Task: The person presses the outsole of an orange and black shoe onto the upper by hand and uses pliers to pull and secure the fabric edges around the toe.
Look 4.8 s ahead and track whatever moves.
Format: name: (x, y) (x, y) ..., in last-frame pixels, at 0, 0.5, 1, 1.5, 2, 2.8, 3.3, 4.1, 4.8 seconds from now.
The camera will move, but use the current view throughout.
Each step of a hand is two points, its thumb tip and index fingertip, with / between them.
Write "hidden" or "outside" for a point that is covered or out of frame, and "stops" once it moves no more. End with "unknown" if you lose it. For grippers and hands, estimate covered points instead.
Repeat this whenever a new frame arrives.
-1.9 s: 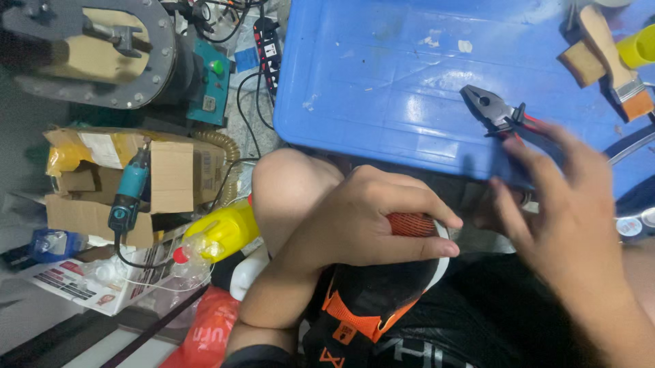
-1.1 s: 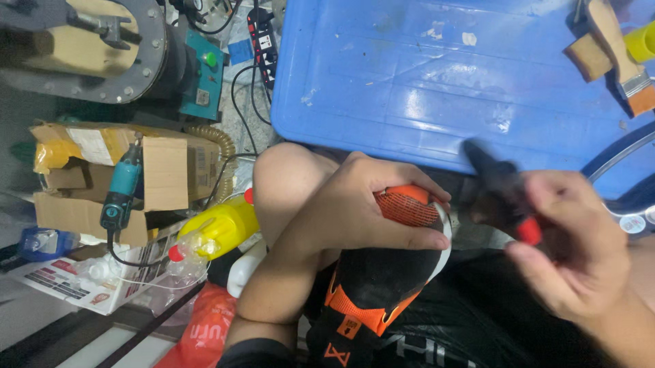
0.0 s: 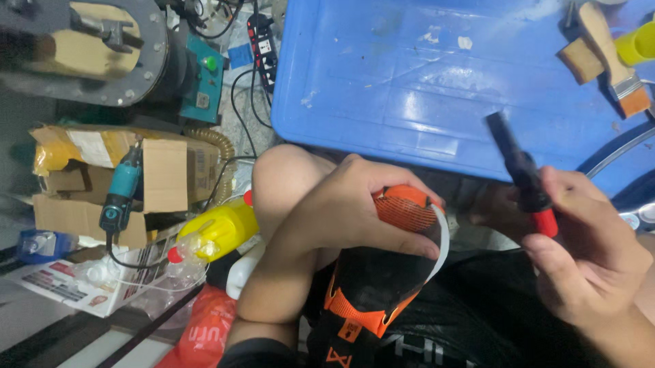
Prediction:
orange and black shoe: (377, 276) (381, 281) (387, 288) (381, 287) (386, 286) (392, 289) (392, 291) (386, 288) (385, 287)
red and black handled pliers: (527, 184) (495, 197) (474, 209) (478, 210) (552, 173) (485, 187) (495, 192) (540, 171) (470, 204)
left hand: (427, 252)/(438, 207) (428, 258)/(453, 204) (441, 258)/(449, 216) (437, 259)/(454, 204) (442, 257)/(449, 201) (425, 268)/(439, 196) (429, 269)/(438, 194) (432, 261)/(433, 185) (431, 254)/(439, 196)
right hand: (536, 237)/(548, 184) (538, 247)/(522, 181) (511, 250)/(502, 203) (508, 252)/(504, 199) (580, 218)/(564, 142) (552, 208)/(529, 159) (540, 212)/(517, 164) (598, 217)/(573, 147) (535, 247)/(501, 178)

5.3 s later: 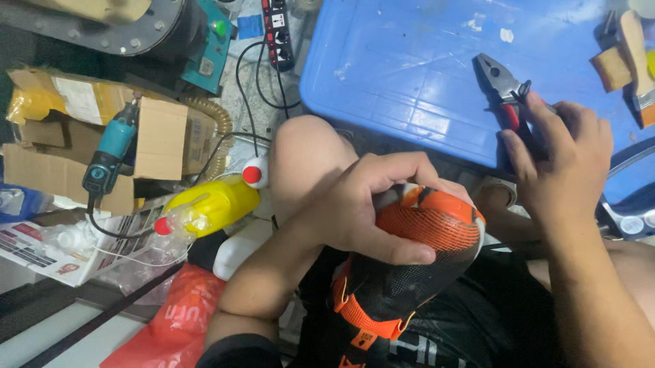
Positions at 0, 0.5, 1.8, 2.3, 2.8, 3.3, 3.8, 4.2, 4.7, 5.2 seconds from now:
orange and black shoe: (397, 281) (384, 285) (369, 274) (373, 279) (396, 277) (395, 272) (397, 271) (429, 260) (436, 277) (426, 275)
left hand: (432, 253)/(451, 198) (458, 262)/(466, 248) (422, 297)/(518, 225) (465, 274)/(470, 250) (488, 188)/(470, 182) (442, 255)/(484, 211) (468, 245)/(458, 223) (495, 133)/(517, 171) (464, 215)/(516, 195) (440, 211)/(496, 196)
right hand: (505, 137)/(531, 103) (429, 290)/(449, 192) (395, 302)/(446, 230) (426, 285)/(444, 213) (429, 208)/(419, 185) (438, 234)/(415, 184) (423, 228)/(417, 182) (434, 193)/(425, 152) (465, 212)/(435, 164) (485, 223)/(437, 168)

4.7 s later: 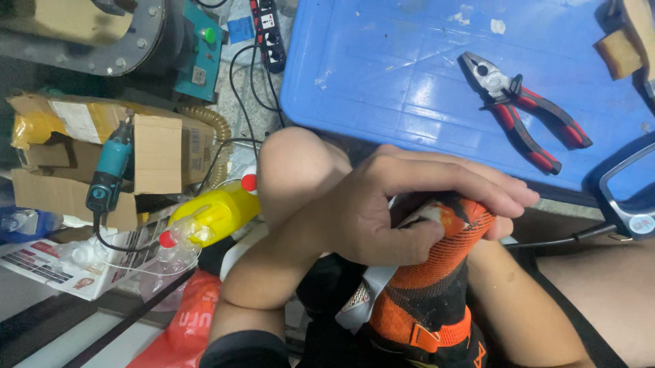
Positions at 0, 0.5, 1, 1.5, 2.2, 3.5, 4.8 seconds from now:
orange and black shoe: (425, 291) (414, 290) (403, 289) (400, 288) (381, 291) (381, 288) (372, 303)
left hand: (441, 234)/(494, 213) (415, 230)/(472, 215) (409, 230)/(454, 223) (412, 230)/(449, 226) (415, 298)/(464, 230) (439, 274)/(446, 245) (429, 301)/(446, 271)
right hand: (459, 219)/(431, 167) (480, 231)/(433, 172) (466, 249)/(436, 184) (457, 253)/(424, 198) (423, 243)/(414, 201) (444, 246)/(421, 203) (441, 273)/(422, 246)

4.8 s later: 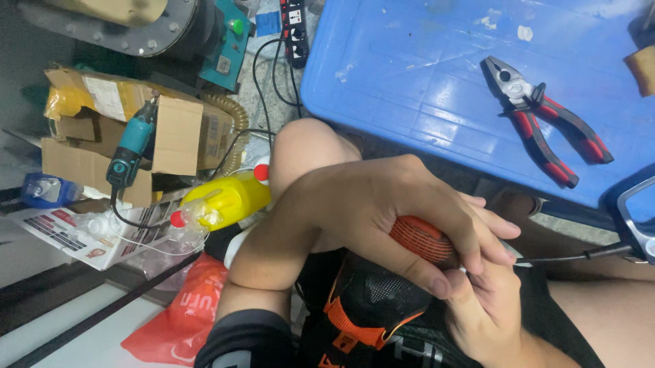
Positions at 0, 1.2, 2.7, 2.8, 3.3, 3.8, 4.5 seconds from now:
orange and black shoe: (379, 296) (399, 282) (403, 279) (403, 277) (403, 279) (399, 273) (399, 273)
red and black handled pliers: (535, 108) (535, 108) (506, 213) (605, 202) (567, 195) (544, 192) (508, 203)
left hand: (439, 296)/(458, 268) (448, 226)/(462, 205) (473, 252)/(481, 201) (470, 252)/(476, 204) (478, 252)/(489, 196) (477, 248)/(488, 189) (479, 242)/(486, 187)
right hand: (450, 273)/(433, 246) (480, 245)/(451, 200) (513, 256)/(533, 202) (539, 250)/(578, 198) (534, 251)/(567, 199) (527, 243)/(556, 189) (521, 247)/(535, 193)

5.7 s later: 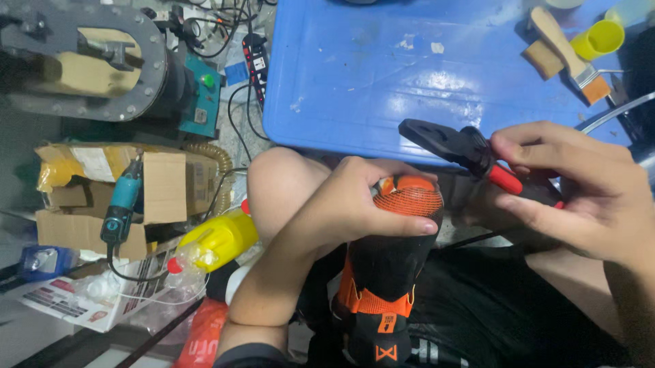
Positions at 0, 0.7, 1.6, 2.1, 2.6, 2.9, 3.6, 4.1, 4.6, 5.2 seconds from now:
orange and black shoe: (387, 268) (392, 272) (392, 275) (394, 282) (393, 279) (393, 279) (388, 279) stops
red and black handled pliers: (489, 164) (461, 161) (523, 147) (504, 187) (484, 181) (541, 145) (470, 194) (478, 187) (508, 161) (467, 196)
left hand: (426, 231)/(432, 182) (424, 241)/(429, 191) (432, 237)/(409, 173) (440, 244)/(439, 187) (437, 243)/(435, 187) (438, 244)/(431, 193) (425, 241)/(411, 190) (421, 239)/(420, 186) (426, 242)/(427, 201) (429, 243)/(433, 199)
right hand: (505, 202)/(503, 151) (512, 192)/(483, 143) (535, 167)/(529, 135) (525, 180)/(519, 159) (535, 216)/(504, 162) (518, 225)/(492, 174) (497, 232)/(489, 189) (496, 226)/(500, 178) (523, 214)/(517, 171) (496, 233)/(487, 182)

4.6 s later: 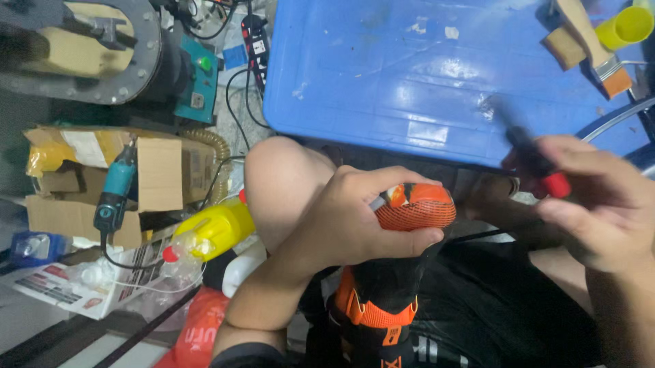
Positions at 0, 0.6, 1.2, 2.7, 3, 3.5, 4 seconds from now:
orange and black shoe: (387, 281) (389, 278) (390, 283) (409, 301) (409, 298) (411, 300) (395, 301)
red and black handled pliers: (532, 155) (481, 191) (509, 109) (477, 105) stops
left hand: (435, 240)/(438, 195) (439, 241)/(444, 193) (438, 254)/(444, 200) (490, 273)/(482, 250) (483, 263)/(479, 245) (473, 255)/(455, 234) (464, 309)/(486, 279)
right hand: (540, 211)/(537, 165) (507, 229)/(501, 175) (512, 160)/(530, 111) (454, 314)/(445, 238) (448, 303)/(445, 237) (444, 304)/(432, 223) (429, 288)/(425, 248)

